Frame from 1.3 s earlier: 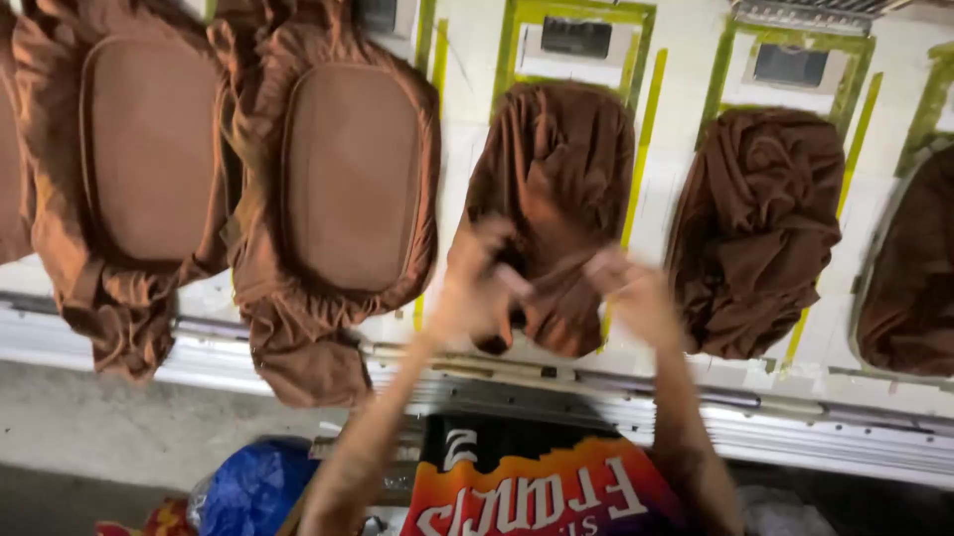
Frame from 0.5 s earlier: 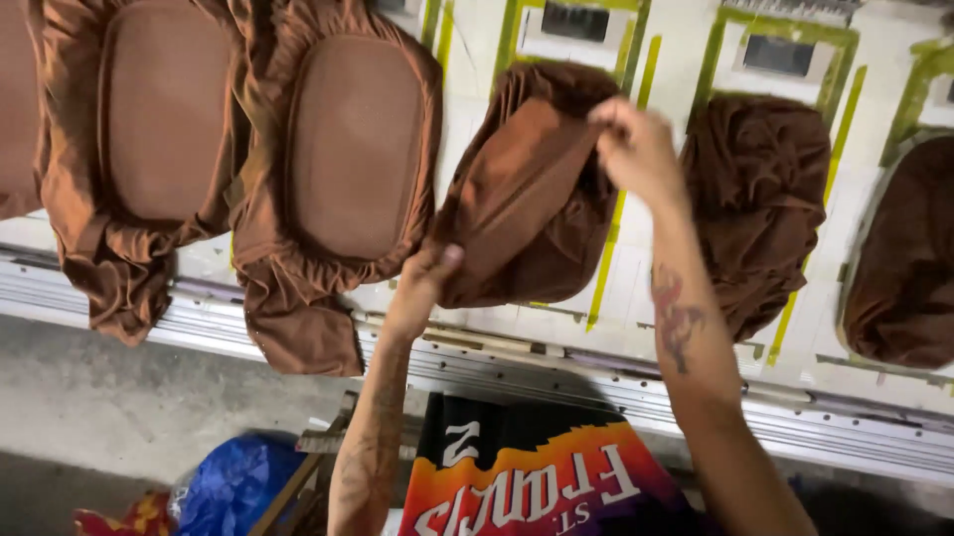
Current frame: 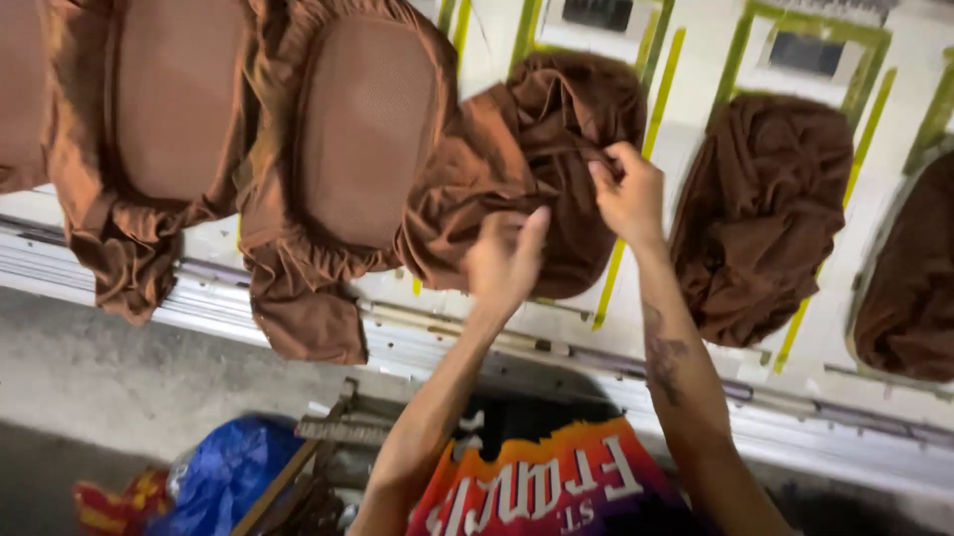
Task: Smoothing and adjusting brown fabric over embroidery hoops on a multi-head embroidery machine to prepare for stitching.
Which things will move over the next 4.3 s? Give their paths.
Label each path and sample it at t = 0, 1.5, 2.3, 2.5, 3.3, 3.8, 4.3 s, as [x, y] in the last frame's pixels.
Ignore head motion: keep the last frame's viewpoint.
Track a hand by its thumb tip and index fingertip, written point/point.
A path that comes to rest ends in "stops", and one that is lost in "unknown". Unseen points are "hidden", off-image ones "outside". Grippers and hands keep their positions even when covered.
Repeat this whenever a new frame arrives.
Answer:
brown shirt: [529, 186] [530, 222] [533, 225] [543, 230] [530, 218] [526, 233] [529, 235]
left hand: [544, 215]/[525, 224] [411, 298]/[467, 278] [430, 280]/[477, 253] [514, 317]/[519, 269] [408, 272]/[468, 246] [430, 270]/[476, 257] [469, 297]/[507, 296]
right hand: [592, 164]/[601, 154] [591, 263]/[602, 239] [553, 293]/[553, 263] [529, 320]/[551, 246] [550, 315]/[547, 285] [552, 294]/[552, 292] [566, 316]/[543, 250]

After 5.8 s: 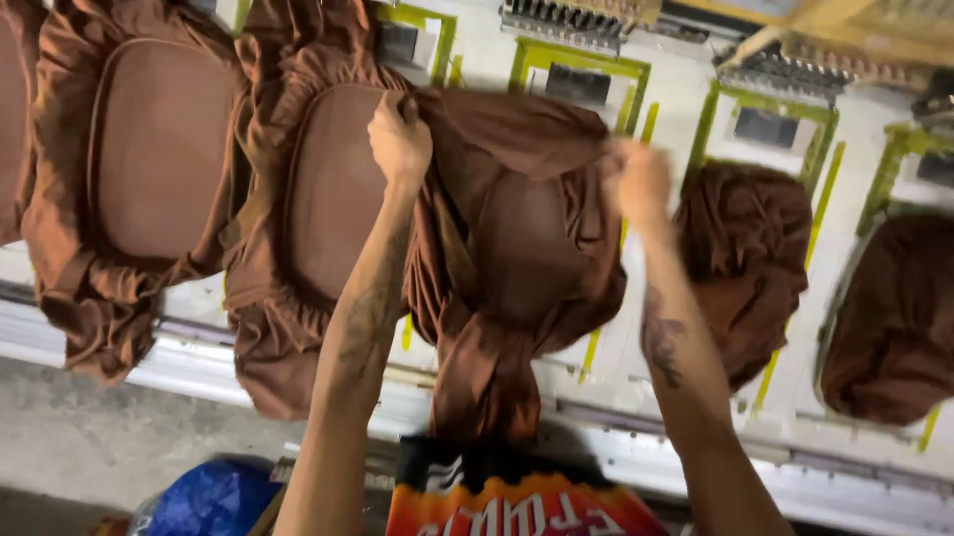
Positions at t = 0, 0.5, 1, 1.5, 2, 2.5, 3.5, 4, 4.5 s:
brown shirt: [514, 246] [522, 227] [522, 219] [517, 223] [521, 223] [528, 222] [505, 237] [516, 228] [506, 218]
left hand: [404, 108]/[412, 110] [515, 90]/[523, 108] [472, 49]/[469, 69] [481, 70]/[464, 33] [460, 35]/[453, 30] unknown
right hand: [610, 162]/[605, 145] [618, 110]/[627, 66] [642, 139]/[613, 105] [539, 84]/[523, 63] [558, 113]/[538, 68] [571, 100]/[559, 58] [468, 135]/[456, 126] [464, 141]/[481, 146] [444, 132]/[462, 126]

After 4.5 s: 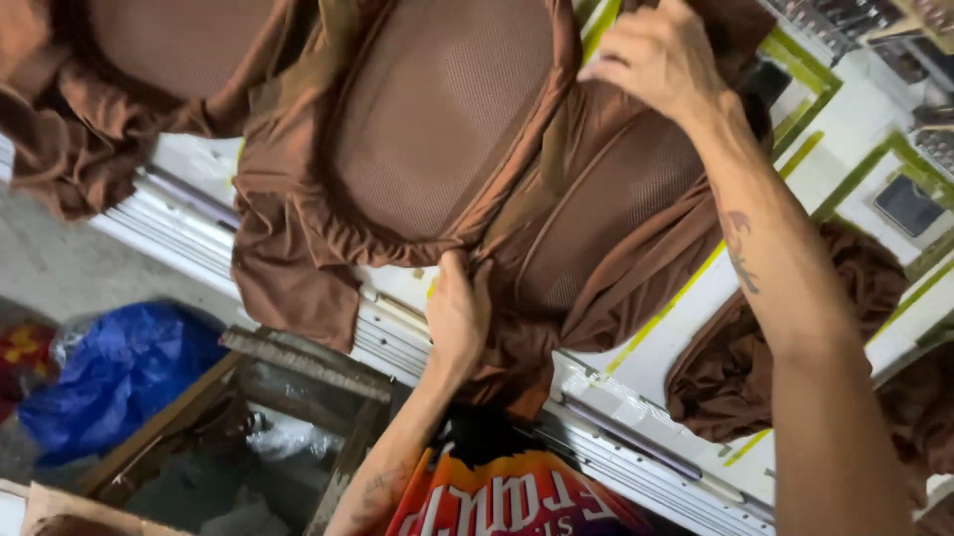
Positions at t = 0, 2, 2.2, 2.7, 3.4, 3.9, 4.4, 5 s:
brown shirt: [611, 216] [605, 247] [626, 232] [614, 259] [618, 258] [652, 248] [650, 243] [643, 243]
left hand: [487, 274]/[464, 256] [593, 182]/[601, 130] [515, 269]/[533, 226] [516, 417]/[532, 377] [755, 171]/[759, 188] [750, 206]/[772, 220] [756, 232]/[785, 225] [732, 264]/[731, 247]

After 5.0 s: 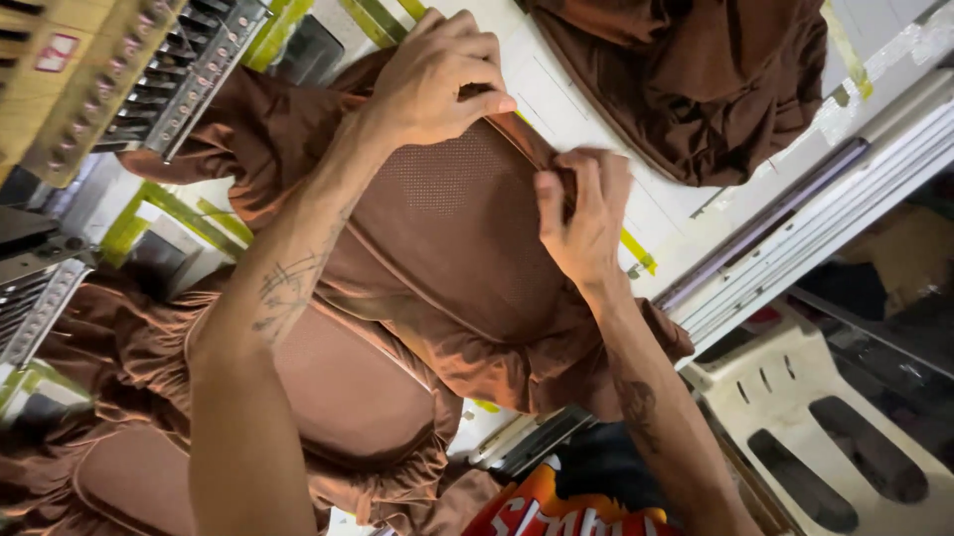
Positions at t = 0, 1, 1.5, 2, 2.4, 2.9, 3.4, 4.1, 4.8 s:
brown shirt: [455, 238] [447, 250] [449, 233] [462, 228] [440, 228] [467, 229] [463, 231] [446, 236] [461, 216]
left hand: [517, 107]/[497, 99] [409, 64]/[408, 53] unknown
right hand: [547, 171]/[558, 166] [454, 127]/[441, 88] [427, 38]/[428, 43] [442, 56]/[482, 59] [563, 255]/[525, 220] [622, 255]/[614, 261] [683, 267]/[636, 265] [408, 281]/[348, 258] [536, 290]/[511, 239]

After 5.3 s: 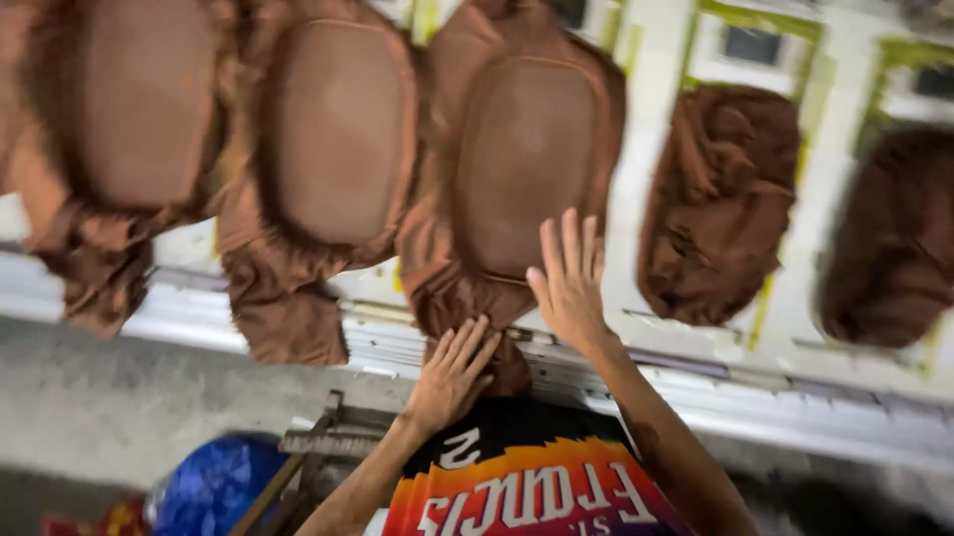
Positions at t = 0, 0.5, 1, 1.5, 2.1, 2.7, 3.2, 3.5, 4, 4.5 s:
brown shirt: [718, 204] [718, 204] [719, 205] [747, 229] [710, 211] [721, 220] [709, 204] [708, 228] [693, 233] [717, 232]
left hand: [497, 373]/[501, 334] [431, 279]/[421, 246] [573, 292]/[586, 272] [642, 319]/[619, 258] [679, 204]/[680, 203] [713, 259]/[671, 260] [638, 268]/[635, 257] [663, 338]/[637, 317] [668, 329]/[652, 320] [656, 334]/[648, 307]
right hand: [524, 272]/[542, 226] [453, 331]/[444, 295] [729, 237]/[782, 221] [778, 334]/[769, 306] [791, 77]/[793, 55] [761, 157]/[757, 144] [706, 229]/[716, 186] [794, 141]/[818, 121] [720, 296]/[721, 284] [687, 293]/[683, 252]

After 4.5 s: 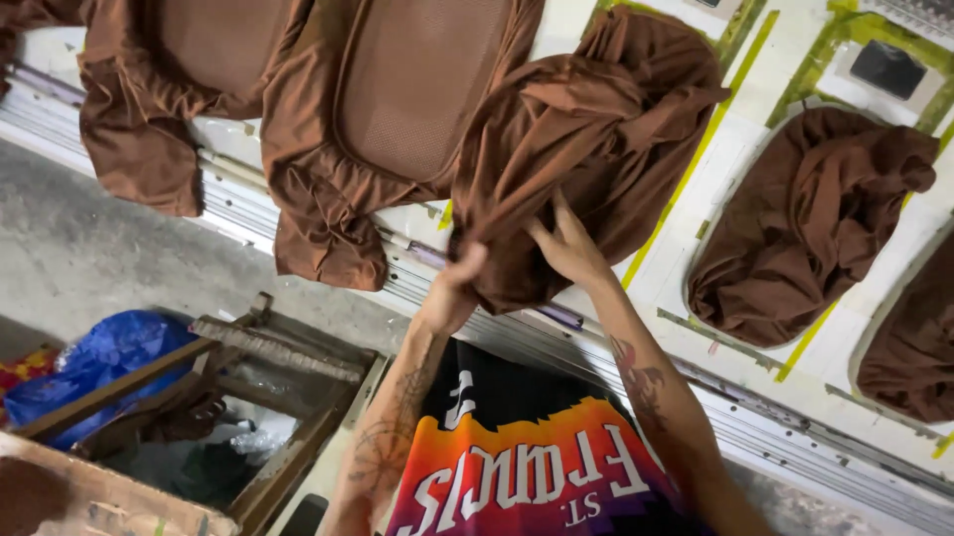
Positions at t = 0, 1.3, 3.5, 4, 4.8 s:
brown shirt: [584, 156] [579, 178] [614, 88] [587, 79] [568, 82]
left hand: [478, 239]/[497, 223] [537, 266]/[546, 243] outside [509, 207]/[494, 221] [524, 198]/[524, 168]
right hand: [526, 208]/[550, 175] [555, 247]/[552, 229] [638, 69]/[657, 35] [596, 26]/[576, 18] unknown

